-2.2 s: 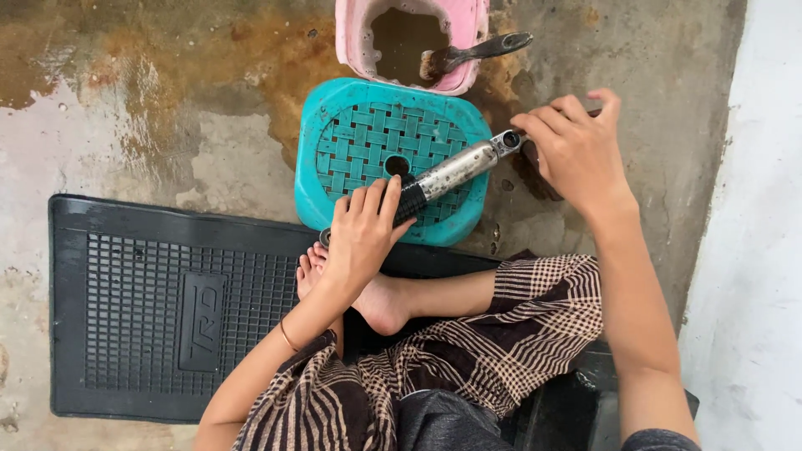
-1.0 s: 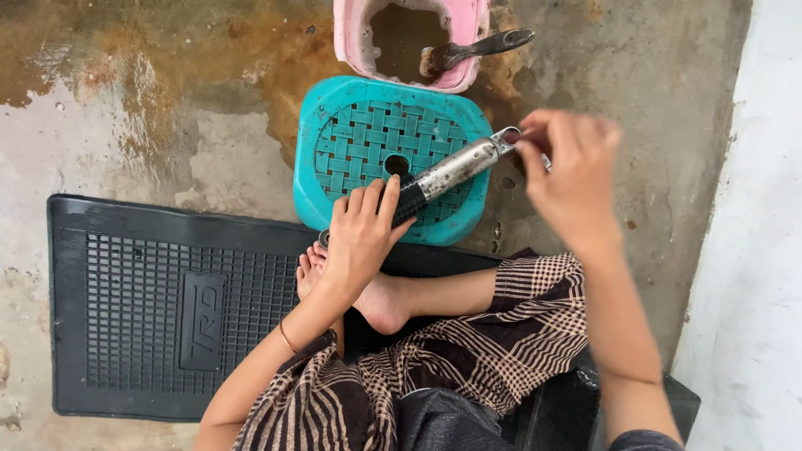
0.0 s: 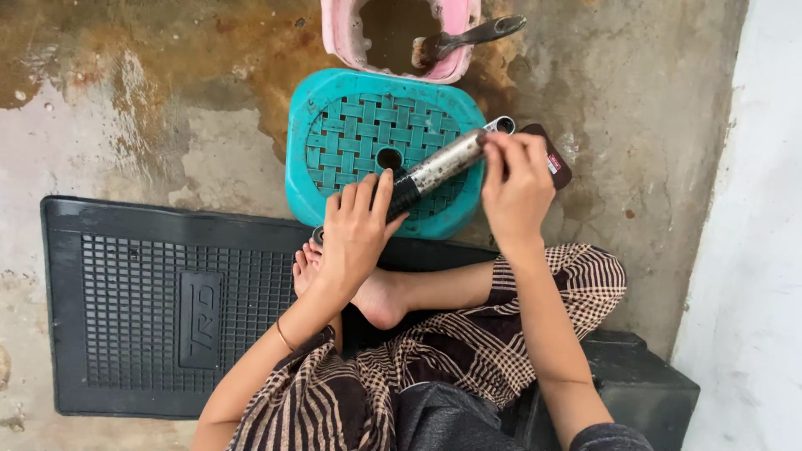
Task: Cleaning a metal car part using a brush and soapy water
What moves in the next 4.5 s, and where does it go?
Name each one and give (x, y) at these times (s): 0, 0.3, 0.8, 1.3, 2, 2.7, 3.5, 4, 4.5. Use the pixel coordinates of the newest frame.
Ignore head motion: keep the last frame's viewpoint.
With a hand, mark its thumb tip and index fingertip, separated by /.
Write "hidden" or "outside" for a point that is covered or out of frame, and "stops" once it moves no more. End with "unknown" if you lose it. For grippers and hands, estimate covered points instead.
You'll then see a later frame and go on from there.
small maroon piece of sandpaper: (484, 139) (479, 140) (474, 144) (522, 144) (470, 160) (417, 177) (428, 176) (454, 157) (480, 138)
right hand: (490, 144)/(489, 139) (480, 139)/(479, 139) (477, 148)/(476, 151) (514, 141)/(521, 129) (447, 174)/(445, 172) (426, 187)/(421, 181) (437, 183)/(433, 175) (455, 178)/(452, 173) (485, 146)/(480, 139)

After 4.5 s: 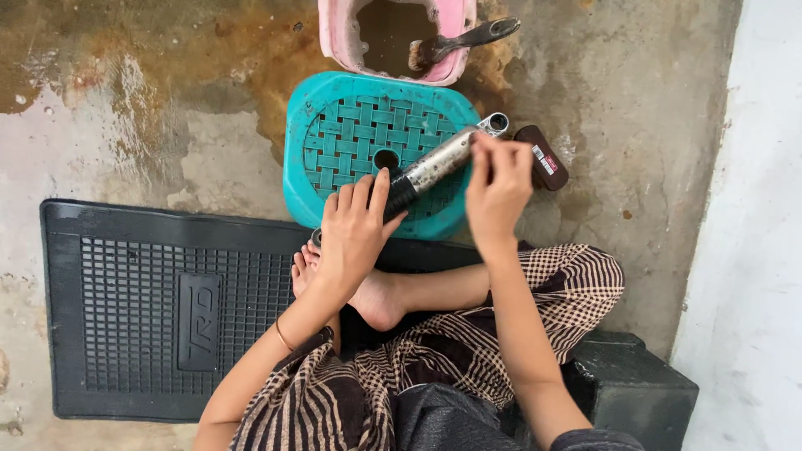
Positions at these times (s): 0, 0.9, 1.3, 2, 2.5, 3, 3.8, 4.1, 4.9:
small maroon piece of sandpaper: (475, 138) hidden hidden (469, 134) (442, 159) (417, 182) (424, 157) hidden hidden
right hand: (480, 146)/(475, 139) (461, 146)/(464, 150) (446, 149)/(446, 156) (474, 143)/(475, 135) (441, 177)/(438, 177) (426, 193)/(421, 183) (432, 164)/(428, 161) (443, 165)/(440, 168) (452, 152)/(451, 151)

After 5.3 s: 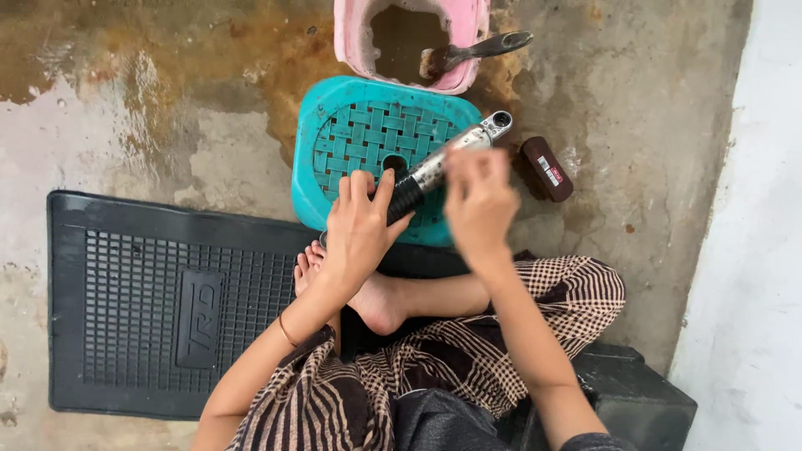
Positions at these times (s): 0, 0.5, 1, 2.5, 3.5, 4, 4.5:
silver and black shock absorber: (415, 180) (416, 183) (404, 160) (392, 105) (395, 127) (397, 136) (420, 186)
small maroon piece of sandpaper: hidden hidden (484, 162) (447, 196) (434, 190) (466, 172) (476, 139)
left hand: (410, 210)/(387, 176) (409, 209)/(387, 178) (405, 196)/(368, 162) (392, 145)/(357, 110) (394, 156)/(359, 126) (393, 168)/(359, 136) (405, 219)/(392, 175)
right hand: (450, 161)/(450, 162) (425, 177)/(424, 171) (473, 153)/(469, 145) (435, 193)/(437, 183) (431, 188)/(432, 180) (433, 177)/(463, 158) (480, 151)/(477, 137)

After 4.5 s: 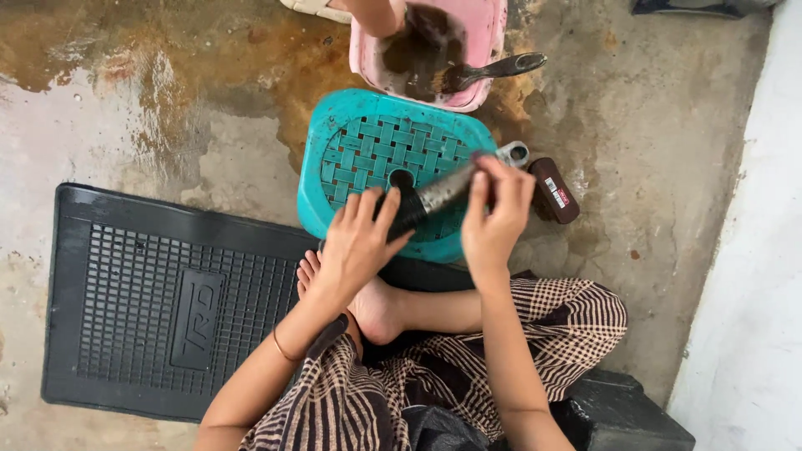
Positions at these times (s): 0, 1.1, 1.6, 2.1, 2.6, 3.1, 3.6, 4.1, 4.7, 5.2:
silver and black shock absorber: (422, 203) (423, 204) (425, 204) (422, 201) (427, 203) (423, 204) (414, 204) (374, 146) (394, 79) (397, 76)
dark-handled paintbrush: (486, 71) (486, 71) (486, 71) (486, 71) (486, 71) (486, 71) (486, 71) (484, 66) (559, 30) (502, 61)
small maroon piece of sandpaper: (481, 162) (461, 190) (467, 186) (475, 177) (482, 169) (489, 161) (526, 145) (525, 70) (660, 24) (602, 54)
left hand: (406, 235)/(395, 191) (415, 235)/(396, 196) (417, 234)/(398, 194) (414, 235)/(395, 196) (418, 234)/(396, 193) (423, 233)/(396, 197) (409, 235)/(382, 199) (376, 180)/(337, 153) (401, 120)/(358, 79) (401, 118)/(357, 79)
right hand: (484, 174)/(483, 159) (462, 197)/(461, 189) (468, 191)/(465, 182) (449, 203)/(445, 197) (445, 211)/(440, 198) (493, 173)/(492, 160) (520, 138)/(523, 125) (494, 47)/(512, 63) (646, 25)/(593, 39) (573, 41)/(544, 61)

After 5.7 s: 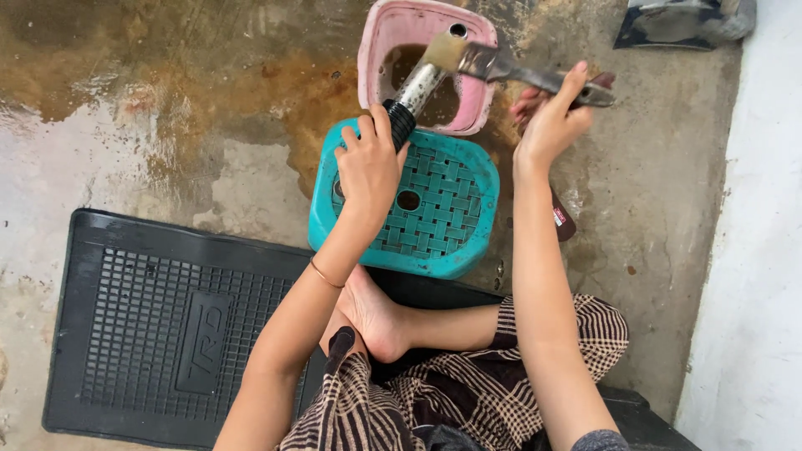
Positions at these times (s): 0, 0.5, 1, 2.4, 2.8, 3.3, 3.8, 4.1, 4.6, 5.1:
dark-handled paintbrush: (516, 71) (524, 74) (486, 92) (511, 73) (524, 74) (533, 49) (545, 47) (552, 64) (516, 80) (538, 49)
small maroon piece of sandpaper: (601, 81) (607, 87) (532, 74) (599, 70) (619, 71) (620, 43) (629, 46) (630, 74) (586, 68) (627, 54)
right hand: (578, 70)/(537, 90) (588, 73)/(550, 93) (510, 70)/(509, 83) (569, 63)/(560, 77) (589, 63)/(577, 80) (590, 39)/(578, 53) (599, 36)/(585, 45) (605, 59)/(593, 75) (564, 61)/(535, 88) (595, 43)/(583, 56)

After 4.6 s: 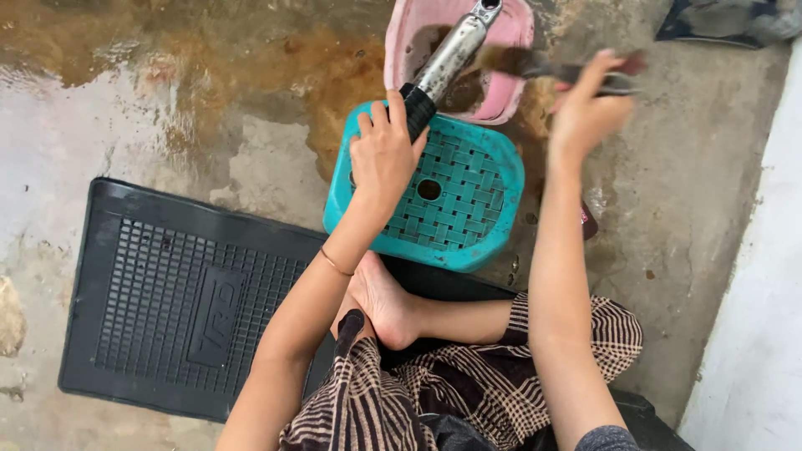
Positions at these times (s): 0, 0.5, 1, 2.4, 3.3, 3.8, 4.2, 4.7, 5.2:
dark-handled paintbrush: (555, 70) (585, 37) (580, 45) (525, 96) (444, 172) (457, 155) (463, 158) (516, 106) (505, 73)
small maroon piece of sandpaper: (632, 61) (682, 48) (675, 56) (590, 140) hidden hidden hidden (555, 137) (531, 67)
left hand: (427, 126)/(390, 94) (428, 128)/(390, 92) (428, 128)/(390, 94) (424, 136)/(385, 101) (419, 145)/(384, 99) (423, 139)/(385, 102) stops
right hand: (610, 52)/(572, 79) (648, 34)/(632, 48) (640, 44)/(618, 60) (572, 115)/(558, 128) (441, 220)/(444, 216) (450, 192)/(454, 195) (464, 192)/(464, 189) (538, 115)/(531, 132) (509, 60)/(512, 70)

